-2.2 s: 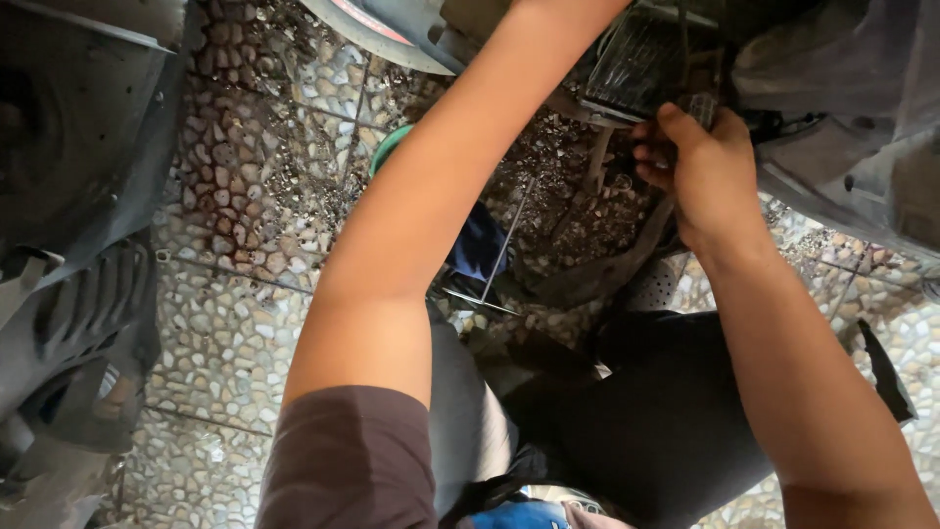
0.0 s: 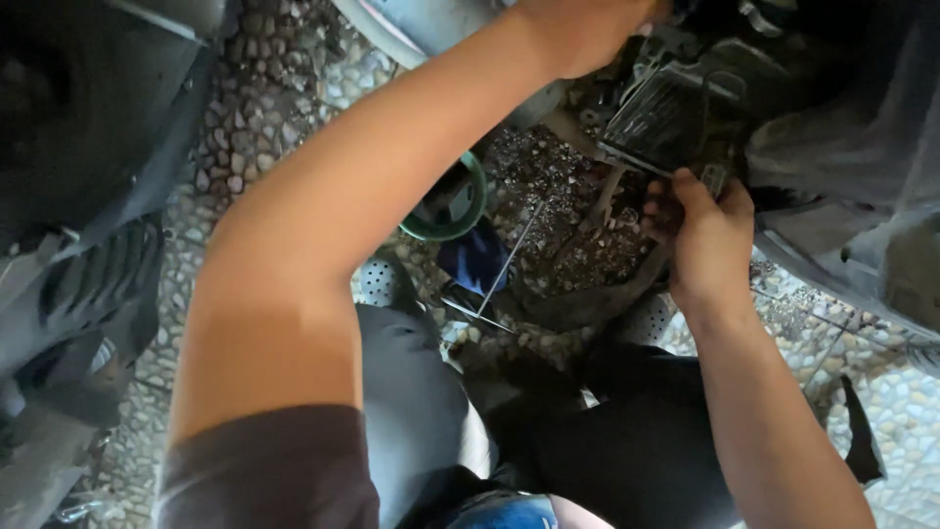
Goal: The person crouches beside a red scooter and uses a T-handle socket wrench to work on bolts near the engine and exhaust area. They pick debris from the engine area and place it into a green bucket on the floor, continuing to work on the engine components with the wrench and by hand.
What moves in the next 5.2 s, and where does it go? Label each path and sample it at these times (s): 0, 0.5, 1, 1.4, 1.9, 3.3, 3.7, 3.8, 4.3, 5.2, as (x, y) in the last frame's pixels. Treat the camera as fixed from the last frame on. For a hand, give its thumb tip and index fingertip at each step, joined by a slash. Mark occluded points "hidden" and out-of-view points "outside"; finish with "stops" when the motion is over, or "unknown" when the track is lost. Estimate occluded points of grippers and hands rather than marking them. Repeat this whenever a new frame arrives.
right hand: (687, 169)/(689, 170) (684, 175)/(682, 172) (664, 183)/(665, 185) (672, 179)/(673, 178) (677, 176)/(681, 175) (666, 199)/(675, 214) (666, 207)/(675, 224) (662, 209)/(673, 226) (671, 208)/(682, 219) (743, 215)/(739, 205)

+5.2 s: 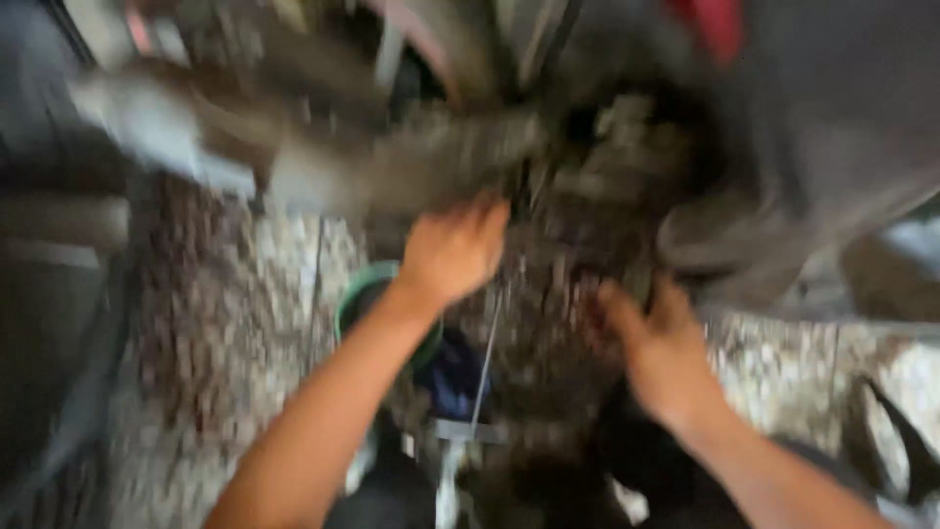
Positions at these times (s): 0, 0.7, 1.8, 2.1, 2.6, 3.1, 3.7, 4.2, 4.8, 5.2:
small dark scrubbing brush: hidden (517, 205) (519, 193) (524, 183) (495, 219) (495, 299) (470, 230) (477, 230) (481, 232) (519, 229)
left hand: (494, 230)/(497, 209) (519, 246)/(556, 197) (511, 234)/(553, 186) (502, 215)/(550, 189) (492, 255)/(504, 221) (515, 311)/(498, 287) (476, 257)/(489, 236) (497, 254)/(501, 229) (503, 258)/(508, 228) (521, 240)/(519, 231)
right hand: (612, 290)/(614, 274) (590, 316)/(591, 317) (586, 303)/(583, 305) (586, 298)/(585, 299) (591, 277)/(593, 282) (585, 245)/(590, 245) (609, 240)/(599, 239) (606, 241)/(598, 240) (608, 241)/(603, 245) (615, 236)/(603, 242)

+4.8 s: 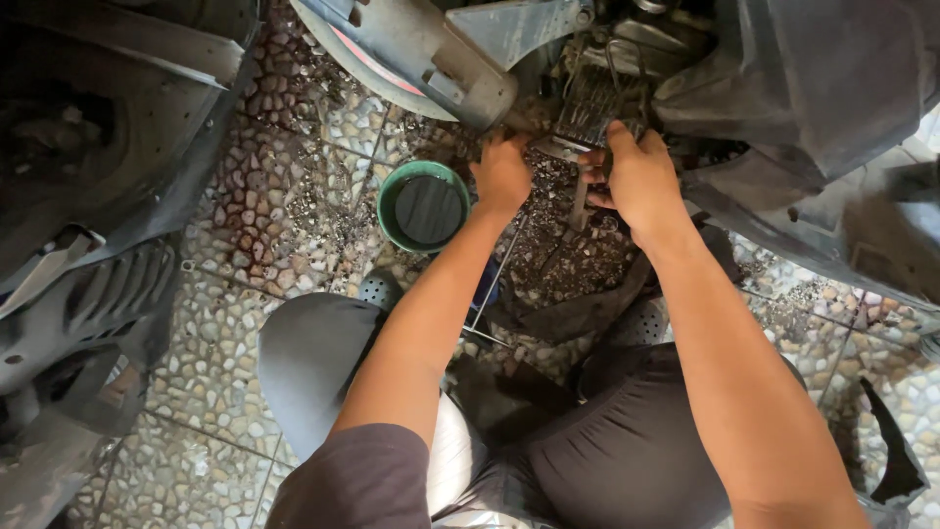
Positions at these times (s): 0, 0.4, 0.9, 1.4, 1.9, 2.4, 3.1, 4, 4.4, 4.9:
small dark scrubbing brush: (507, 135) (541, 156) (508, 133) (512, 135) (537, 154) (513, 135) (525, 152) (535, 160) (549, 169) (526, 153)
left hand: (520, 164)/(532, 138) (540, 166)/(541, 159) (524, 160)/(528, 133) (522, 157)/(536, 139) (535, 163)/(540, 154) (522, 164)/(533, 138) (527, 165)/(536, 147) (538, 162)/(541, 153) (549, 171)/(556, 168) (528, 157)/(537, 142)

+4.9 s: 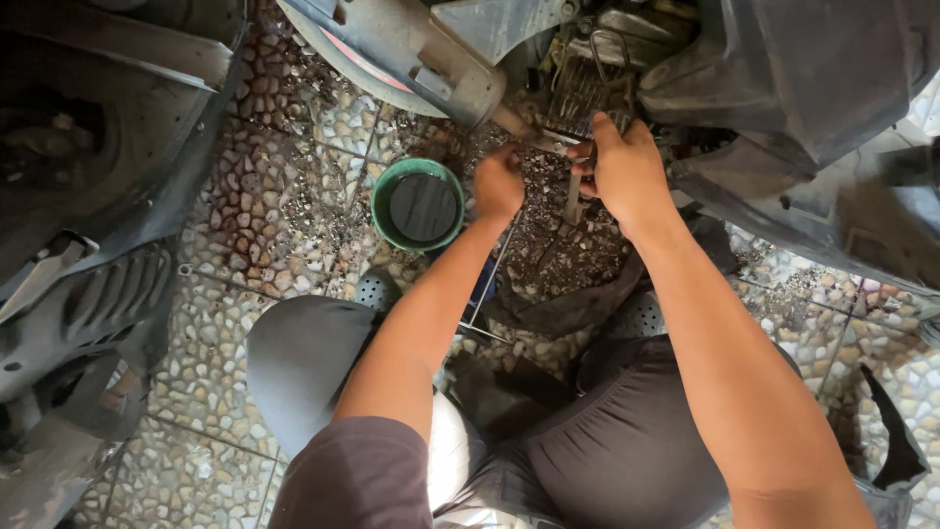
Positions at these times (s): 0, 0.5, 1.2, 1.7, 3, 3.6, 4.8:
small dark scrubbing brush: (513, 153) (499, 131) (531, 158) (521, 156) (544, 189) (515, 165) (518, 166)
left hand: (514, 157)/(523, 141) (508, 160)/(518, 139) (534, 165)/(538, 159) (520, 160)/(528, 145) (539, 191)/(550, 182) (513, 177)/(524, 152) (517, 174)/(521, 164)

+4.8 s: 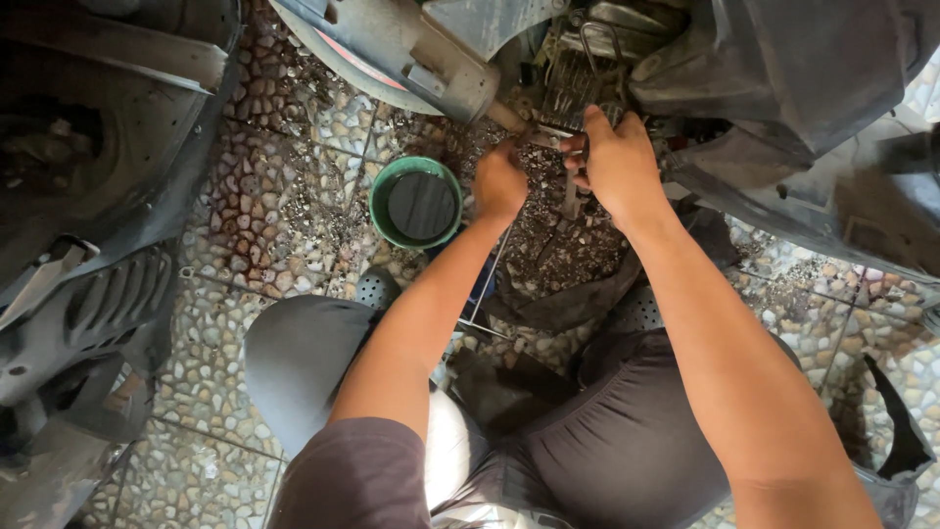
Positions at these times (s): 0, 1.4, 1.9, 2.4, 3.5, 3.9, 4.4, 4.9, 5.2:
small dark scrubbing brush: (513, 150) (544, 177) (519, 156) (497, 138) (498, 138) (541, 162) (494, 141) (522, 155) (520, 160)
left hand: (512, 158)/(516, 148) (537, 174)/(544, 162) (520, 176)/(523, 151) (510, 162)/(518, 132) (509, 160)/(517, 132) (547, 167)/(555, 161) (508, 166)/(512, 136) (520, 157)/(527, 146) (520, 166)/(527, 156)

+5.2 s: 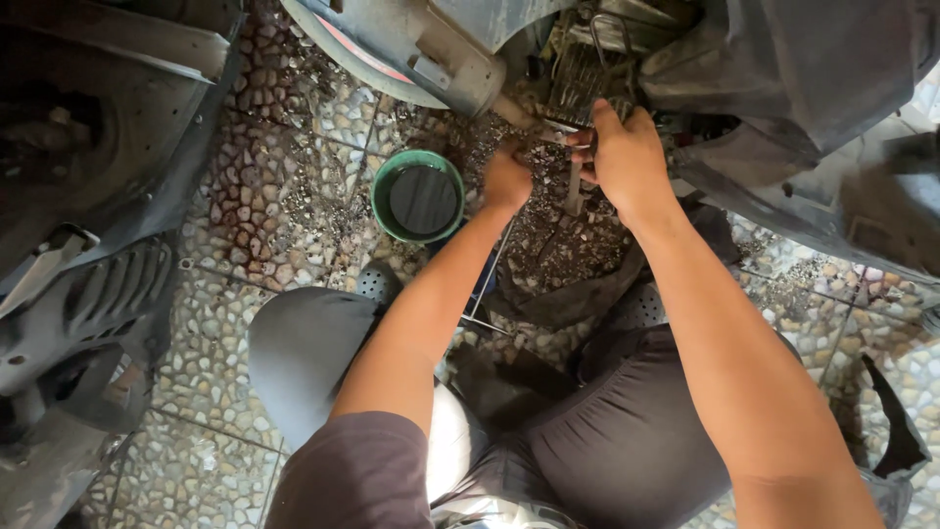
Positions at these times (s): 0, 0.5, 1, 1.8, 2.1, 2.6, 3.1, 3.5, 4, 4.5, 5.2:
small dark scrubbing brush: (520, 151) (514, 141) (513, 145) (522, 155) (508, 138) (560, 185) (502, 137) (557, 180) (502, 137) (529, 164) (494, 137)
left hand: (520, 158)/(527, 148) (515, 157)/(523, 136) (515, 150)/(522, 143) (528, 160)/(529, 157) (513, 160)/(521, 131) (558, 176)/(568, 168) (513, 165)/(520, 136) (552, 174)/(560, 169) (513, 162)/(522, 132) (539, 173)/(532, 161) (509, 163)/(520, 128)

